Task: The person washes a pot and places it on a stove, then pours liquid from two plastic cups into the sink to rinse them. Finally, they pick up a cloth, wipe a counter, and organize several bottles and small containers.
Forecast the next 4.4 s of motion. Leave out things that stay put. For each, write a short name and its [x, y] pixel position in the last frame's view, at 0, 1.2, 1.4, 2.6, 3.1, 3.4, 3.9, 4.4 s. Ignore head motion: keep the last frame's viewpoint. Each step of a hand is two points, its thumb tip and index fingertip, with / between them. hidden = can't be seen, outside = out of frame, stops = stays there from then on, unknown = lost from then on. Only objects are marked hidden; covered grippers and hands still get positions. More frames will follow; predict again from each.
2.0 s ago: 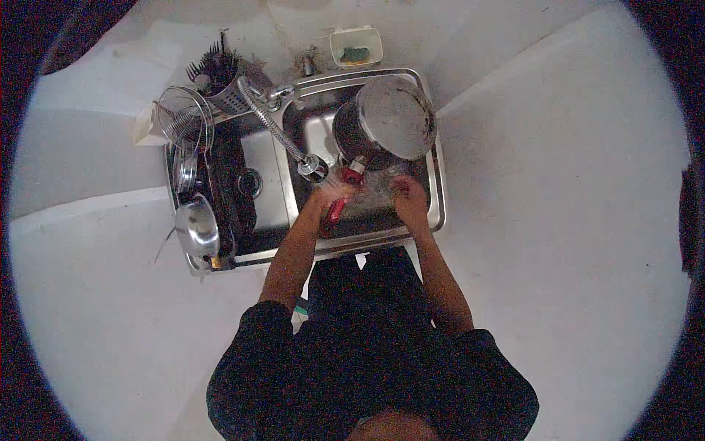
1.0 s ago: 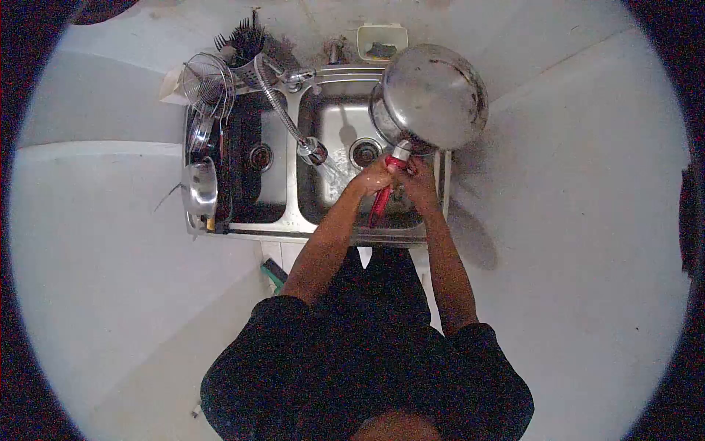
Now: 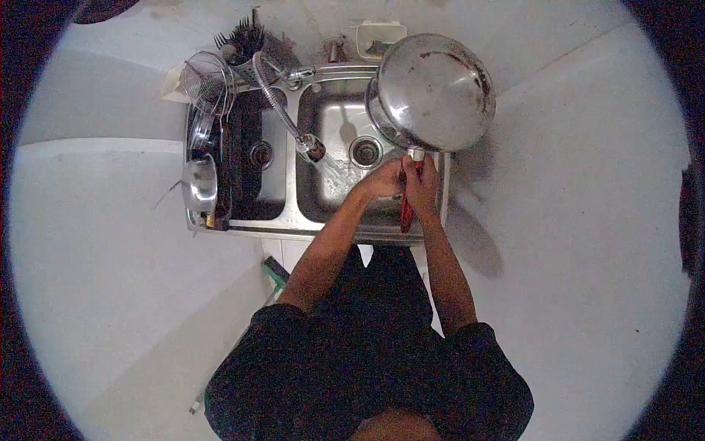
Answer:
steel saucepan with red handle: [430, 96] [454, 66] stops
left hand: [412, 188]/[423, 168] [435, 175]/[429, 176] [437, 175]/[430, 178] [316, 182]/[324, 180] [319, 182]/[331, 181] [324, 175]/[331, 177] [309, 171]/[317, 173] [305, 165]/[314, 165]
right hand: [404, 159]/[416, 155] [431, 112]/[450, 114] [433, 110]/[454, 111] [357, 155]/[345, 155] [368, 156]/[359, 157] [352, 165]/[344, 164] [363, 145]/[362, 143] [330, 107]/[326, 105]

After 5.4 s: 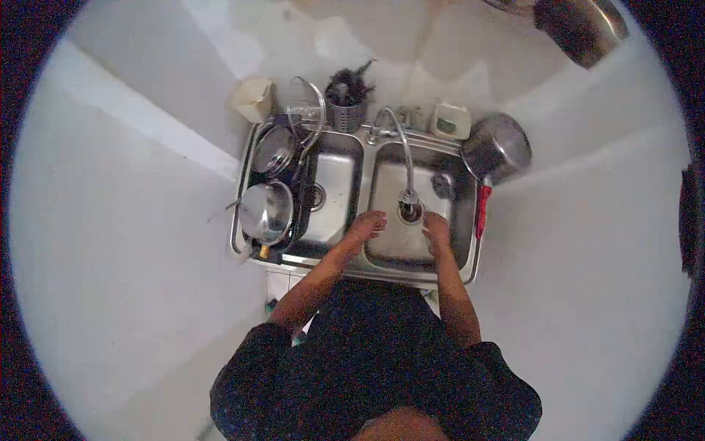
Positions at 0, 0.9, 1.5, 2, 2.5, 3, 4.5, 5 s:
steel saucepan with red handle: [496, 150] [496, 150] [496, 150] [496, 150] [496, 150] [497, 149] [489, 162] [501, 180]
left hand: [383, 215]/[385, 214] [308, 279]/[308, 257] [284, 328]/[277, 304] outside outside [359, 278]/[356, 268] [422, 319]/[422, 315] [393, 335]/[397, 328]
right hand: [426, 215]/[424, 213] [514, 295]/[513, 286] [557, 275]/[560, 261] outside outside [476, 223]/[484, 222] [471, 238]/[481, 232] [466, 257]/[478, 251]

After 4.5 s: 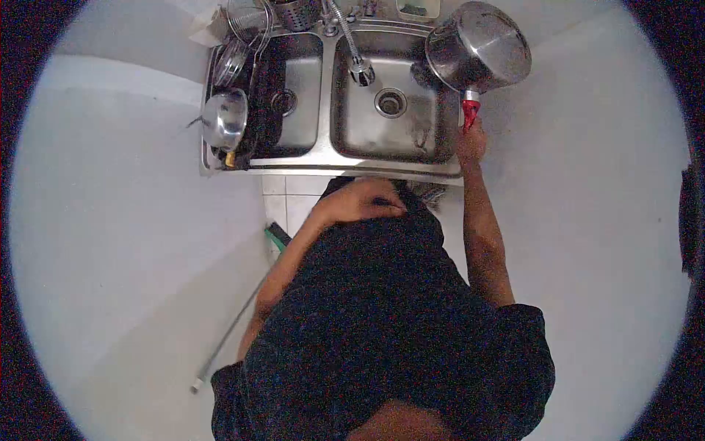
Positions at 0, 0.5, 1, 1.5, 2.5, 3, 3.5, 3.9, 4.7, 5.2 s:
steel saucepan with red handle: [478, 50] [488, 63] [489, 83] [504, 191] [463, 395] [453, 419] [466, 430] [478, 440] [523, 429] [543, 419]
left hand: [393, 212]/[395, 208] [367, 238]/[374, 229] [401, 268]/[400, 259] [401, 272]/[398, 274] [494, 366]/[484, 365] [472, 401]/[468, 403] [482, 415]/[478, 414] [497, 417]/[495, 415] [511, 419]/[511, 417] [536, 409]/[536, 406]
right hand: [461, 127]/[472, 121] [454, 144]/[468, 137] [461, 175]/[472, 168] [443, 275]/[456, 269] [421, 381]/[424, 384] [420, 409]/[422, 411] [439, 426]/[440, 428] [454, 435]/[458, 435] [500, 433]/[501, 433] [520, 426]/[520, 426]

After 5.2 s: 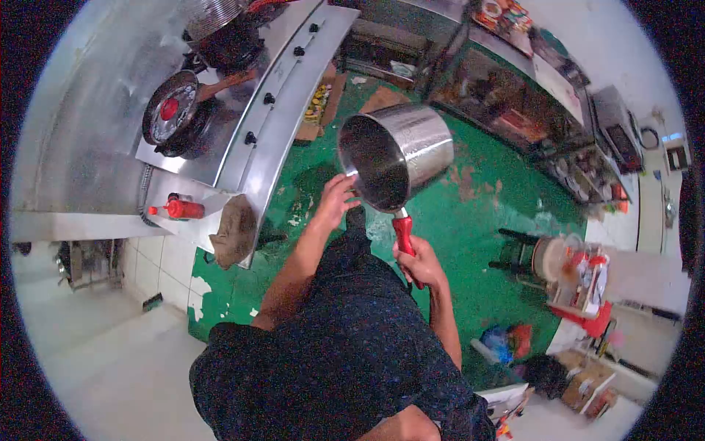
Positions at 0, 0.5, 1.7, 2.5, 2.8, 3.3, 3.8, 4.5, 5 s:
steel saucepan with red handle: [395, 155] [375, 123] [382, 97] outside outside [245, 4] stops
left hand: [353, 178]/[353, 176] [326, 146]/[332, 141] [373, 118]/[363, 117] [348, 117]/[335, 122] [373, 126]/[363, 134] [397, 108]/[390, 116] [380, 92]/[369, 99] [375, 56]/[369, 65] [399, 65]/[378, 80]
right hand: [395, 253]/[397, 251] [433, 186]/[433, 178] [449, 129]/[448, 127] outside outside outside outside outside [405, 46]/[377, 64]

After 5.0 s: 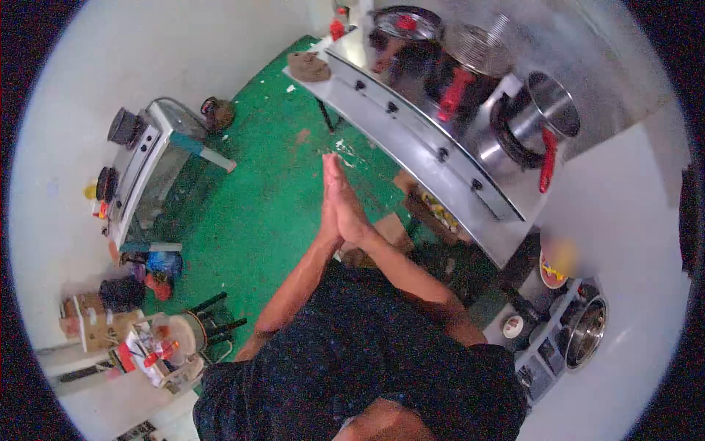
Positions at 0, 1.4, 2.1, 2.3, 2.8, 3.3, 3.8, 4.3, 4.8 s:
brown cloth: [308, 67] [300, 59] [161, 146] [137, 142] [120, 160] [137, 159] [154, 138] [197, 114] [232, 85]
left hand: [331, 187]/[337, 171] [212, 294]/[217, 299] [151, 137]/[162, 134] [126, 137]/[135, 137] [109, 156]/[115, 159] [133, 156]/[135, 156] [137, 126]/[146, 126] [189, 97]/[198, 100] [221, 70]/[227, 72]
right hand: [331, 182]/[335, 155] [292, 70]/[300, 66] [149, 137]/[152, 128] [126, 139]/[130, 131] [109, 157]/[116, 153] [119, 156]/[125, 152] [153, 126]/[157, 131] [175, 113]/[186, 102] [222, 69]/[232, 68]

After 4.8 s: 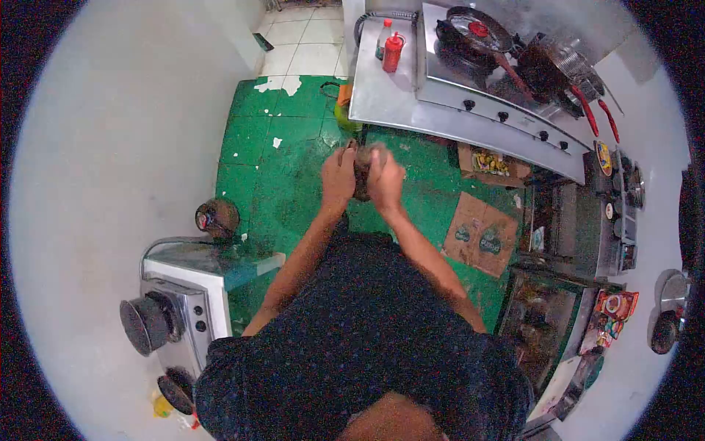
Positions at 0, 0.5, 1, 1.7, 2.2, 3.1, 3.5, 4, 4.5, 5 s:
brown cloth: [362, 170] [404, 97] [364, 100] [372, 90] [396, 93] [396, 93] hidden hidden hidden hidden
left hand: [349, 155]/[348, 155] [323, 135]/[323, 138] [307, 173]/[305, 177] [298, 109]/[296, 112] [331, 93]/[336, 100] [373, 303]/[375, 299] [427, 343]/[429, 341] [444, 439]/[447, 440] outside outside
right hand: [373, 153]/[378, 145] [393, 97]/[409, 87] [363, 95]/[364, 88] [384, 69]/[380, 73] [353, 124]/[356, 121] [327, 345]/[328, 346] [334, 384]/[331, 387] outside outside outside

